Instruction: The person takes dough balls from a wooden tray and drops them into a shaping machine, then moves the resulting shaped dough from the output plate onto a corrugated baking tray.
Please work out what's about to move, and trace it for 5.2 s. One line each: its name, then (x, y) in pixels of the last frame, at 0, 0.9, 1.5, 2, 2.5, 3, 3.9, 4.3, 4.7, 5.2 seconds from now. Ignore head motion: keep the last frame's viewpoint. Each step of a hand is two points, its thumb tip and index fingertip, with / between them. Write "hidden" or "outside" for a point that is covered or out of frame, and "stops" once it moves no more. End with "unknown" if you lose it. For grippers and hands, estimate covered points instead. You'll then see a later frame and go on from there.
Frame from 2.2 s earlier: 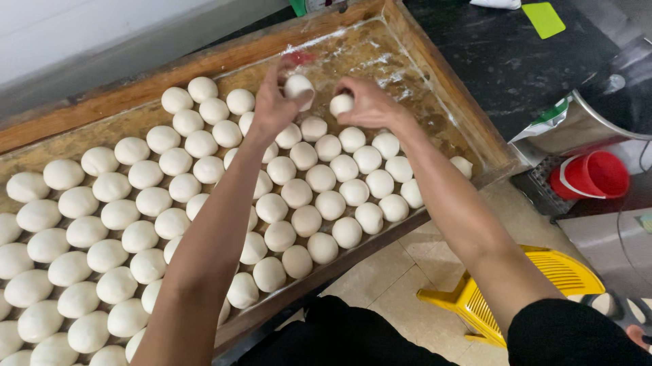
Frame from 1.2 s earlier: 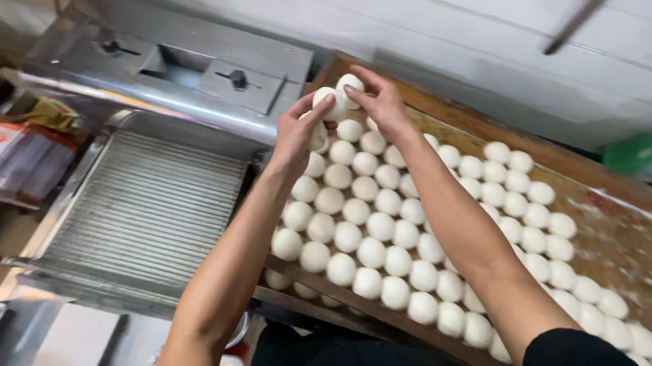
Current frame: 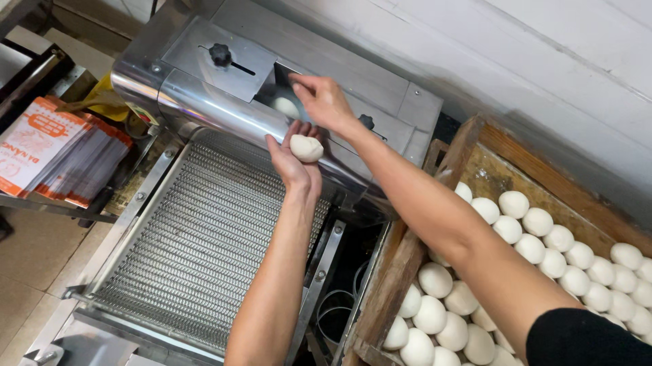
round dough ball: outside outside outside outside outside outside (501, 156) (305, 94) hidden hidden
round dough ball: (626, 255) (626, 255) (621, 234) (623, 224) (626, 211) (565, 206) (445, 196) (297, 185) (313, 152) (312, 130)
round dough ball: outside outside outside outside outside outside (468, 162) (300, 154) (309, 116) (284, 113)
left hand: (264, 138)/(297, 120) (504, 167)/(492, 151) (621, 244)/(616, 219) (650, 249)/(621, 237) outside/(644, 203) outside/(630, 242) (485, 173)/(468, 156) (284, 149)/(301, 146) (280, 126)/(305, 118) (266, 130)/(291, 114)
right hand: (291, 89)/(290, 76) (515, 141)/(511, 129) outside outside outside outside (495, 154)/(491, 131) (300, 92)/(305, 73) (306, 121)/(308, 101) (313, 138)/(309, 118)

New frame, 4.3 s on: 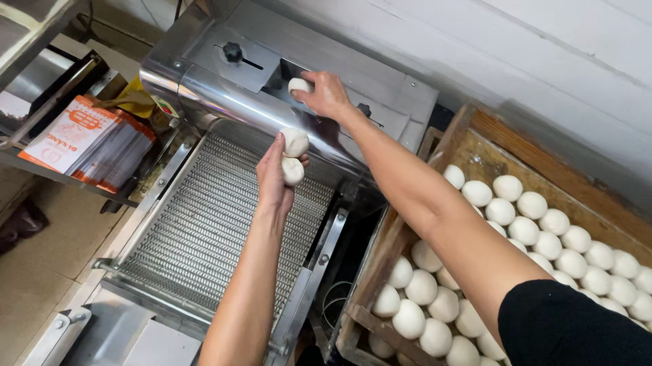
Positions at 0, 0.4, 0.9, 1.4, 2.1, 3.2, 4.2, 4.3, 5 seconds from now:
round dough ball: (291, 171) (309, 142) (305, 120) (285, 107) hidden hidden hidden hidden hidden
round dough ball: (293, 141) (303, 107) (282, 106) hidden hidden hidden hidden hidden hidden
left hand: (277, 135)/(294, 134) (277, 117)/(302, 111) (264, 121)/(290, 108) (223, 178)/(245, 154) outside outside outside outside outside
right hand: (296, 86)/(301, 69) (299, 111)/(302, 94) (305, 126)/(302, 109) (339, 81)/(334, 69) outside outside outside outside outside

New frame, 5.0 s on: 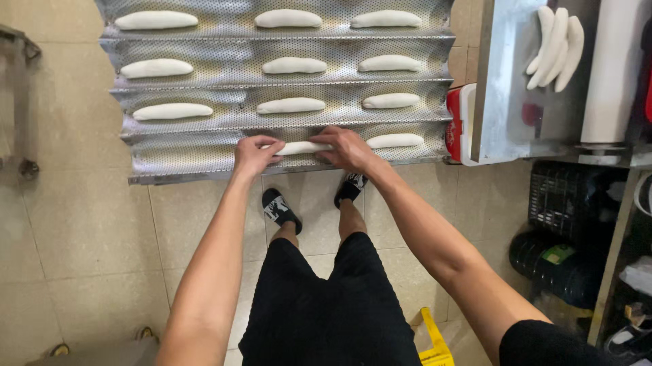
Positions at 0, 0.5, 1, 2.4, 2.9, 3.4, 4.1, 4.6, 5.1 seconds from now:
elongated dough roll: (303, 148) (310, 159) stops
elongated dough roll: (545, 39) (502, 59) (490, 85) (233, 245) stops
corrugated metal baking tray: hidden hidden hidden (32, 137) (32, 137) (111, 147) (119, 152) (68, 124) (104, 112)
left hand: (280, 144)/(279, 144) (300, 142)/(294, 142) (387, 137)/(379, 132) (178, 187)/(190, 183) (70, 229)/(89, 218) (96, 246)/(111, 238) outside outside (59, 183)/(85, 179)
right hand: (317, 158)/(311, 141) (456, 95)/(466, 90) (449, 115)/(461, 106) (233, 164)/(229, 157) (121, 161)/(127, 159) (115, 170)/(119, 156) (190, 186)/(197, 172) (181, 161)/(191, 146) (226, 154)/(242, 124)

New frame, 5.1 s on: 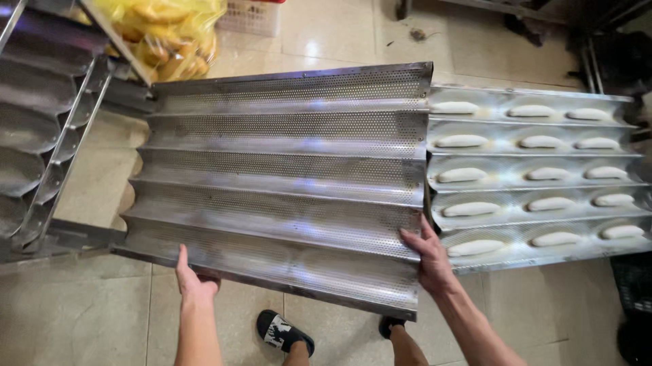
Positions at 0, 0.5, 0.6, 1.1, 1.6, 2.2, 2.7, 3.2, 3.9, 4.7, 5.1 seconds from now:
elongated dough roll: hidden outside outside outside outside outside outside (542, 149) (510, 146) stops
elongated dough roll: hidden outside outside outside outside outside outside outside (612, 180) (522, 178) (495, 181)
elongated dough roll: hidden outside outside outside outside outside outside outside outside outside (634, 177)
corrugated metal baking tray: (280, 183) (394, 197) (395, 196) (397, 195) (386, 200) (411, 212) stops
left hand: (181, 244)/(196, 242) (276, 234)/(265, 237) (283, 225)/(271, 228) (313, 244)/(304, 259) (304, 249)/(270, 276) (523, 174)/(511, 167) (550, 184)/(533, 186) (443, 156)/(433, 158) (525, 179)/(515, 180) (452, 187)/(436, 188) (482, 182)/(471, 181)
right hand: (404, 234)/(406, 207) (546, 234)/(522, 241) (540, 235)/(524, 244) (531, 208)/(525, 217) (519, 205)/(517, 203) (551, 189)/(549, 200) (591, 201)/(583, 184) (473, 167)/(472, 156) (556, 199)/(556, 198) (512, 190)/(510, 181) (541, 203)/(549, 198)

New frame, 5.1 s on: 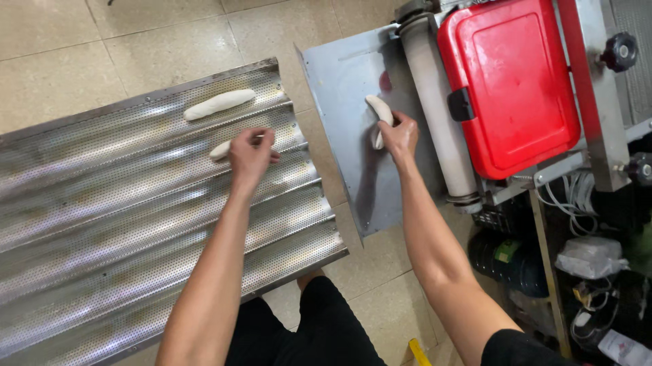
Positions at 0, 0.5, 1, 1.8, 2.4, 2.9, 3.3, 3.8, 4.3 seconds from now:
elongated dough roll: (383, 114) (144, 165) (90, 153) hidden hidden hidden hidden hidden hidden
left hand: (270, 132)/(267, 130) (164, 137)/(174, 139) (117, 137)/(113, 140) outside outside outside outside outside outside
right hand: (381, 122)/(394, 111) (204, 153)/(195, 135) (226, 125)/(223, 109) outside outside outside outside outside outside

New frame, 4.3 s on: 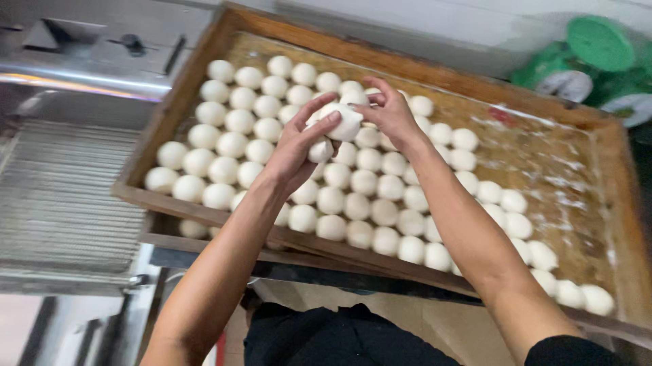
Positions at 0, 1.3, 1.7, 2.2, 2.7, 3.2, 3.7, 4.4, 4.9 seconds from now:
round dough ball: (320, 149) (35, 65) outside outside hidden hidden hidden hidden hidden
round dough ball: (343, 122) (18, 20) hidden hidden hidden hidden hidden hidden hidden
round dough ball: (596, 300) (596, 300) (596, 300) (596, 300) (596, 300) (569, 277) (626, 285) outside (392, 109)
round dough ball: (541, 255) (541, 255) (541, 255) (541, 255) (541, 255) (509, 243) (574, 195) (450, 161) (330, 128)
round dough ball: (568, 295) (568, 295) (568, 295) (568, 295) (568, 295) (568, 295) (568, 295) (585, 273) (355, 98)
left hand: (332, 119)/(336, 102) outside/(45, 44) outside/(40, 33) (26, 40)/(60, 31) (429, 172)/(433, 154) (500, 245)/(507, 233) (555, 195)/(554, 179) (552, 279)/(575, 270) (357, 93)/(371, 91)
right hand: (355, 110)/(361, 85) (23, 19)/(24, 0) (15, 48)/(15, 24) outside (443, 142)/(443, 133) (547, 284)/(552, 257) (582, 294)/(590, 272) (643, 255)/(624, 243) (401, 113)/(399, 105)

